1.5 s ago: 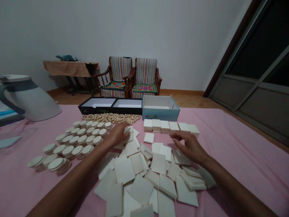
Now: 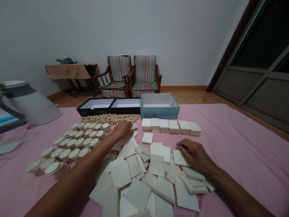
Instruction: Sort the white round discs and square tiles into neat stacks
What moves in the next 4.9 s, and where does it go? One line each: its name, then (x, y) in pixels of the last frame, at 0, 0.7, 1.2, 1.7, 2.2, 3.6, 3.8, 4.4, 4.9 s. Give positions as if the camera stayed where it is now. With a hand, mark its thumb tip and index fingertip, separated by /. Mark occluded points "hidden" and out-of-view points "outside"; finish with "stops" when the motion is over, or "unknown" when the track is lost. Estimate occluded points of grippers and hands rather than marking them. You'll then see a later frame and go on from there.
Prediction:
white square tile: (134, 127) (135, 129) (146, 137) (149, 138) (147, 136) (148, 136) (148, 137) (147, 136) hidden
left hand: (133, 130)/(131, 128) (133, 136)/(137, 126) (147, 146)/(151, 133) (147, 148)/(153, 133) (144, 145)/(152, 131) (144, 141)/(145, 139) (147, 144)/(147, 136) (147, 143)/(150, 129) (153, 154)/(156, 148)

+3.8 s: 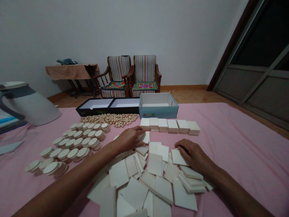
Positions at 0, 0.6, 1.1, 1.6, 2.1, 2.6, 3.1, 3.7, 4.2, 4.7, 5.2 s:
white square tile: (154, 146) (154, 146) (155, 148) (155, 149) (144, 134) (143, 134) (143, 134) hidden hidden hidden hidden
white square tile: (163, 152) (163, 152) (163, 152) (163, 152) (163, 152) (163, 152) (166, 149) (144, 134) (144, 133) (144, 133) hidden
white square tile: (142, 150) (142, 150) (142, 150) (142, 150) (142, 150) (142, 150) (142, 150) (142, 150) (143, 148) (137, 136) (143, 132)
left hand: (145, 144)/(145, 136) (145, 143)/(148, 129) (151, 154)/(155, 148) (151, 145)/(153, 146) (143, 131)/(138, 134) (140, 133)/(139, 133) (163, 157)/(164, 148) (141, 139)/(144, 130) (147, 157)/(139, 142) (137, 142)/(135, 132) (137, 136)/(140, 128)

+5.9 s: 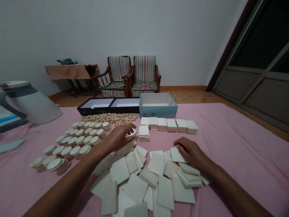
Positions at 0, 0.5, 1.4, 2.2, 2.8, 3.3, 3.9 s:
white square tile: (157, 163) (157, 163) (157, 140) (154, 135) (154, 135) hidden hidden
white square tile: (132, 132) (132, 132) (132, 132) (132, 131) (140, 124) (156, 134) (154, 134)
left hand: (136, 136)/(137, 130) (133, 140)/(135, 140) (129, 143)/(132, 142) (133, 134)/(130, 129) (142, 129)/(140, 121) (157, 137)/(156, 130) (126, 138)/(128, 136)
right hand: (179, 146)/(174, 146) (164, 171)/(156, 155) (162, 136)/(159, 135) (170, 135)/(168, 135) (179, 139)/(177, 138) (179, 141)/(176, 142) (181, 155)/(173, 145)

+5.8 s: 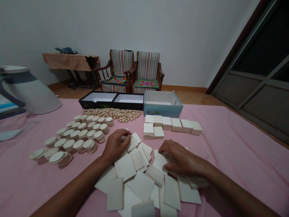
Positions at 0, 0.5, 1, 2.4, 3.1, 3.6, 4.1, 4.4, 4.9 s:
white square tile: (160, 163) (163, 133) (158, 131) hidden hidden hidden hidden hidden hidden
white square tile: (170, 157) (170, 157) (170, 157) (167, 159) (161, 136) (158, 130) stops
left hand: (129, 137)/(131, 137) (129, 137)/(131, 137) (129, 137)/(130, 137) (129, 138)/(130, 138) (129, 138)/(131, 138) (129, 138)/(131, 138) (139, 134)/(140, 127) (147, 125)/(143, 122) (151, 124)/(143, 122)
right hand: (169, 166)/(161, 157) (167, 129)/(168, 131) (166, 147)/(164, 146) (168, 154)/(169, 149) (161, 138)/(162, 134) (164, 132)/(165, 136) (165, 140)/(162, 140) (166, 135)/(167, 137) (166, 140)/(165, 141)

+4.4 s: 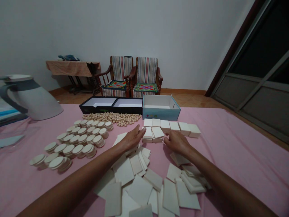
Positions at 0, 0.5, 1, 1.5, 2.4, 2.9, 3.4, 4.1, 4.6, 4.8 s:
white square tile: (179, 159) (179, 159) (182, 156) (177, 144) (168, 139) (167, 138) (167, 138) hidden hidden hidden
white square tile: hidden hidden (177, 159) (177, 159) (177, 159) (177, 159) (179, 156) (167, 137) stops
white square tile: hidden hidden (191, 171) (191, 171) (191, 171) (191, 171) (191, 171) (191, 171) (189, 167) (180, 151)
left hand: (145, 129)/(142, 126) (149, 128)/(142, 125) (136, 130)/(135, 124) (129, 138)/(130, 134) unknown
right hand: (165, 138)/(166, 140) (164, 143)/(164, 145) (182, 155)/(173, 147) (179, 151)/(176, 142) (173, 144)/(171, 140) (173, 144)/(170, 142) (190, 161)/(179, 152) (178, 158)/(177, 154) (199, 177)/(186, 165) (182, 160)/(178, 149)

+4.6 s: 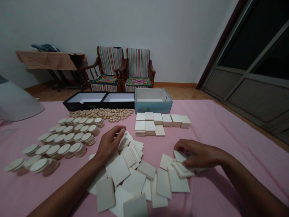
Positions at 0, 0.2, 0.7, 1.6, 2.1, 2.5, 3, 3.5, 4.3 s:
white square tile: (181, 156) (172, 142) (159, 128) (159, 128) hidden hidden hidden hidden hidden
white square tile: hidden (184, 164) (184, 164) (165, 129) (161, 129) (160, 129) (159, 128) (159, 128) hidden
white square tile: hidden (181, 169) (181, 169) (181, 169) (181, 169) (181, 169) (182, 166) (168, 136) (160, 127)
right hand: (189, 164)/(177, 154) (174, 150)/(170, 140) (171, 139)/(166, 135) (165, 132)/(168, 131) (168, 132)/(165, 129) (168, 135)/(164, 132) (194, 173)/(179, 163) (172, 134)/(175, 135) (167, 141)/(160, 140)

